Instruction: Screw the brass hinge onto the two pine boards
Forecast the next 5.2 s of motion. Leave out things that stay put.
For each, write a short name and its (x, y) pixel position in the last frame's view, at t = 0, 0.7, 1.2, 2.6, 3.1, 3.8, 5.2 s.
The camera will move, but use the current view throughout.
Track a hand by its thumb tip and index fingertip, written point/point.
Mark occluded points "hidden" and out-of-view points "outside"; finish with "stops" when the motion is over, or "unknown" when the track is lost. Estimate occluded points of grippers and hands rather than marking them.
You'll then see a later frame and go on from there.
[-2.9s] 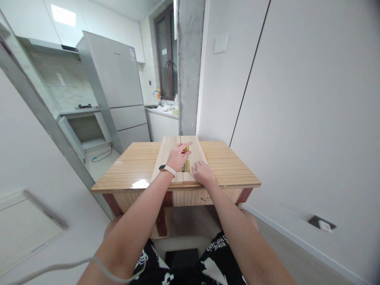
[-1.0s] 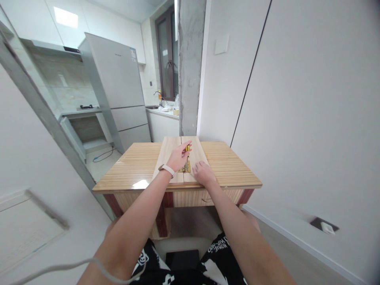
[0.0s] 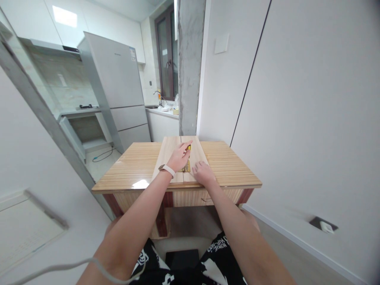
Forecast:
yellow and black screwdriver: (189, 150) (188, 151) (189, 151) (187, 152) (187, 149) (187, 158) (203, 169)
left hand: (190, 151)/(193, 141) (189, 151)/(195, 142) (190, 151)/(196, 143) (192, 154)/(192, 143) (188, 154)/(185, 138) (185, 168)/(187, 169) (164, 162)/(165, 161)
right hand: (194, 168)/(196, 168) (194, 168)/(196, 168) (194, 168)/(196, 168) (192, 167)/(195, 164) (181, 147)/(189, 149) (187, 155)/(186, 156) (204, 170)/(206, 172)

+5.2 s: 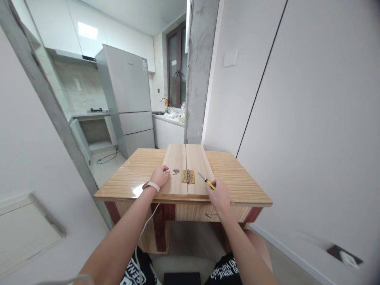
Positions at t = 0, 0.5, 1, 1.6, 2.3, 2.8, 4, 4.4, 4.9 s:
yellow and black screwdriver: (209, 183) (202, 183) (200, 184) (172, 183) (148, 183) stops
brass hinge: (188, 177) (188, 177) (186, 177) (160, 177) (137, 176) stops
pine board: (176, 167) (174, 168) (173, 169) (148, 167) (131, 167) stops
pine board: (198, 167) (198, 167) (196, 168) (173, 168) (152, 166) stops
small pile of dark screws: (176, 171) (176, 171) (174, 172) (149, 172) (128, 170) stops
left hand: (168, 172)/(169, 171) (163, 182)/(161, 178) (161, 182)/(159, 177) (136, 181)/(133, 178) (115, 180)/(110, 177) (115, 185)/(114, 182) (113, 184)/(114, 185) (112, 179)/(109, 175) (114, 179)/(109, 181)
right hand: (210, 184)/(212, 187) (206, 178)/(210, 179) (208, 183)/(209, 179) (181, 184)/(182, 181) (156, 184)/(161, 186) (167, 182)/(170, 182) (189, 182)/(190, 183) (157, 180)/(160, 176) (157, 183)/(159, 178)

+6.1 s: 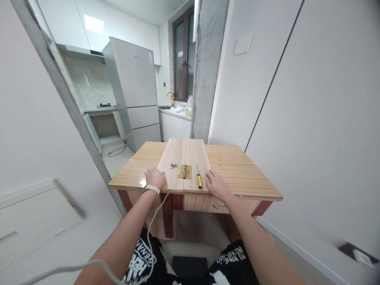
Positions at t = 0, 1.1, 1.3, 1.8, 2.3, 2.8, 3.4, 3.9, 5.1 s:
yellow and black screwdriver: (199, 179) (214, 180) (214, 180) (214, 180) (213, 175) (212, 170) stops
brass hinge: (185, 171) (199, 172) stops
pine board: (173, 162) (189, 159) stops
pine board: (197, 162) (210, 162) stops
small pile of dark screws: (173, 165) (187, 165) stops
left hand: (163, 172)/(157, 173) (180, 169)/(179, 165) (181, 169)/(181, 165) (181, 170)/(180, 167) (182, 169)/(181, 165) (184, 170)/(182, 165) (197, 177)/(194, 159) (195, 180)/(200, 162) (196, 172)/(196, 172)
right hand: (207, 179)/(206, 173) (222, 175)/(219, 175) (220, 175)/(218, 176) (219, 176)/(218, 178) (211, 175)/(216, 179) (212, 170)/(215, 171) (209, 169)/(212, 169) (210, 169)/(211, 167) (205, 175)/(206, 178)

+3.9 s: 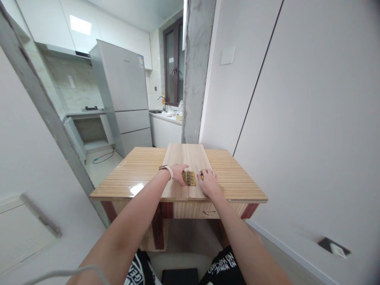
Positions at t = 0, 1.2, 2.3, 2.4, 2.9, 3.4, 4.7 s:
brass hinge: (189, 178) (189, 176) (192, 149) (192, 148) (194, 157) (194, 150) (197, 159)
left hand: (184, 187)/(189, 167) (185, 178)/(184, 179) (187, 158)/(188, 157) (188, 158)/(190, 157) (190, 160)/(191, 158) (190, 158)/(191, 158) (188, 164)/(195, 159)
right hand: (199, 175)/(200, 173) (194, 181)/(194, 184) (195, 158)/(194, 162) (194, 160)/(193, 163) (200, 162)/(196, 163) (195, 160)/(194, 164) (199, 166)/(199, 153)

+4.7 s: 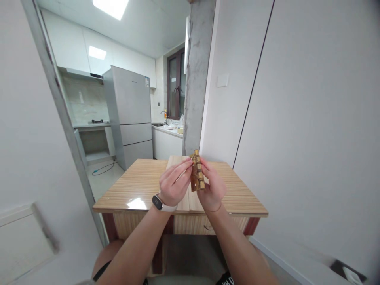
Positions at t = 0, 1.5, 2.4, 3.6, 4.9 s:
brass hinge: (198, 170) (190, 189) stops
left hand: (190, 174)/(196, 170) (188, 189)/(186, 190) (185, 197)/(184, 187) stops
right hand: (199, 176)/(199, 165) (195, 189)/(195, 191) (189, 195)/(189, 192) (197, 198)/(192, 186) (194, 196)/(192, 186)

